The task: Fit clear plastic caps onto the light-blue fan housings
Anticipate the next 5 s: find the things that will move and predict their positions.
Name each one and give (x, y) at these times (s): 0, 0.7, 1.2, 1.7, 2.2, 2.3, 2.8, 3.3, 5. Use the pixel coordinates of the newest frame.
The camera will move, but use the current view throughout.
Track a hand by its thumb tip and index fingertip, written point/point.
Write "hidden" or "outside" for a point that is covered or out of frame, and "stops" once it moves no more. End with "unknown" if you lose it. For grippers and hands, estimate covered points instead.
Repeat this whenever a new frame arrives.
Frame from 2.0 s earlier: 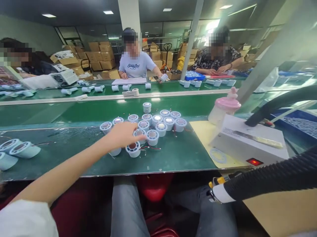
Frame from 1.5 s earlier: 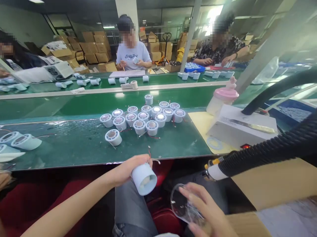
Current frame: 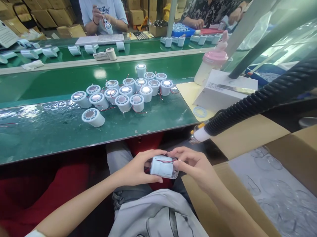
light-blue fan housing: (161, 167) (162, 165) (164, 171) (164, 173) (165, 175) (165, 175) (165, 175) (165, 172) (130, 67)
clear plastic cap: (172, 169) (172, 167) (174, 173) (175, 174) (176, 177) (176, 177) (177, 176) (176, 175) (131, 72)
left hand: (164, 183)/(168, 153) (162, 175)/(164, 151) (161, 194)/(169, 154) (161, 195)/(169, 156) (160, 199)/(171, 158) (160, 200)/(172, 159) (161, 195)/(171, 163) (165, 192)/(169, 157) (124, 112)/(140, 109)
right hand: (172, 162)/(179, 170) (173, 178)/(167, 163) (174, 189)/(173, 162) (177, 178)/(172, 162) (177, 161)/(172, 168) (177, 158)/(172, 169) (175, 155)/(172, 191) (174, 184)/(168, 169) unknown

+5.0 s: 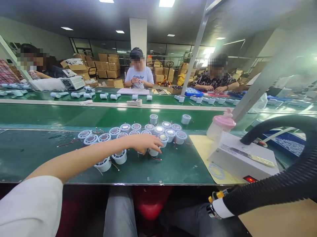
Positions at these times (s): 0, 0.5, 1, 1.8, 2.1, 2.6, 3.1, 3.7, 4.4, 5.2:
light-blue fan housing: (154, 149) (151, 153) (166, 220) outside outside outside outside outside outside outside
left hand: (145, 154)/(160, 155) (153, 159)/(157, 156) (175, 201)/(171, 211) outside outside/(191, 226) outside/(190, 225) outside/(200, 236) outside outside outside

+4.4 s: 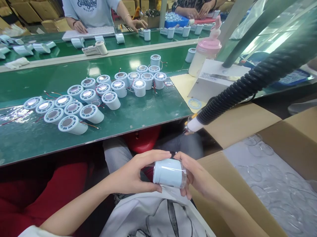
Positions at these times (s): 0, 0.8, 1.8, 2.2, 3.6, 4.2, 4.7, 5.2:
light-blue fan housing: (168, 173) (167, 171) (161, 167) hidden (140, 53) stops
clear plastic cap: (180, 174) (178, 173) (172, 171) hidden (141, 56) stops
light-blue fan housing: (111, 100) (111, 100) (111, 100) (111, 100) (136, 145) (151, 157) (159, 161) (161, 164)
clear plastic cap: hidden hidden hidden hidden (166, 154) (166, 164) (169, 163) (171, 165)
left hand: (161, 194)/(172, 156) (162, 191)/(171, 159) (157, 159)/(162, 146) unknown
right hand: (179, 155)/(175, 166) (175, 154)/(176, 191) (181, 167)/(173, 154) (238, 155)/(241, 155) (168, 165)/(160, 148) (163, 162)/(167, 172) (173, 159)/(172, 160) (172, 176)/(168, 156)

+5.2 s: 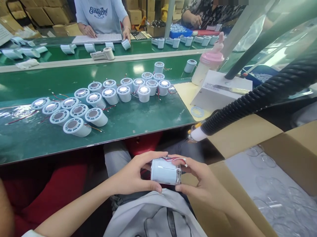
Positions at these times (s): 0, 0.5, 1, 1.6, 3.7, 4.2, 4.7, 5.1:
light-blue fan housing: (164, 171) (166, 176) (166, 177) (166, 178) (146, 53) (148, 63) stops
clear plastic cap: (175, 174) (178, 177) (178, 178) (178, 179) (147, 57) (148, 66) stops
light-blue fan housing: (124, 93) (124, 93) (124, 93) (124, 93) (124, 93) (123, 94) (143, 160) (157, 164)
left hand: (164, 193)/(168, 154) (165, 199)/(171, 158) (162, 200)/(170, 160) (159, 199)/(171, 162) (141, 61)/(138, 59) (126, 100)/(124, 92) (148, 146)/(150, 151) (164, 170)/(163, 155)
right hand: (175, 185)/(172, 164) (178, 185)/(172, 164) (179, 172)/(173, 165) (177, 158)/(175, 193) unknown

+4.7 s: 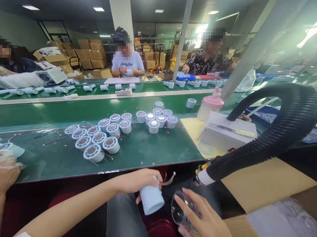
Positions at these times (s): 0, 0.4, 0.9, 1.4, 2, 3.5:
light-blue fan housing: (151, 197) (166, 206) (174, 211) (176, 220) (177, 223) (174, 220)
clear plastic cap: (184, 211) (182, 217) (185, 216) (188, 225) (190, 229) (188, 227)
left hand: (158, 182)/(159, 188) (173, 215)/(173, 195) (178, 235)/(179, 195) outside/(180, 197) outside/(181, 200) outside/(178, 201)
right hand: (182, 216)/(171, 196) (178, 212)/(180, 223) (186, 220)/(187, 217) outside/(185, 210) (191, 227)/(185, 207) (195, 208)/(178, 224)

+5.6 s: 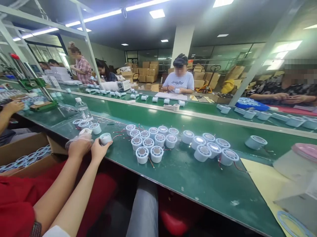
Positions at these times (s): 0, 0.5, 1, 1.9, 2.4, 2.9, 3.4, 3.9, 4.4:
light-blue fan housing: (171, 141) (178, 164) (189, 205) outside outside outside outside outside outside
left hand: (106, 133)/(101, 130) (184, 138)/(175, 134) (200, 188)/(203, 204) outside outside outside outside outside outside

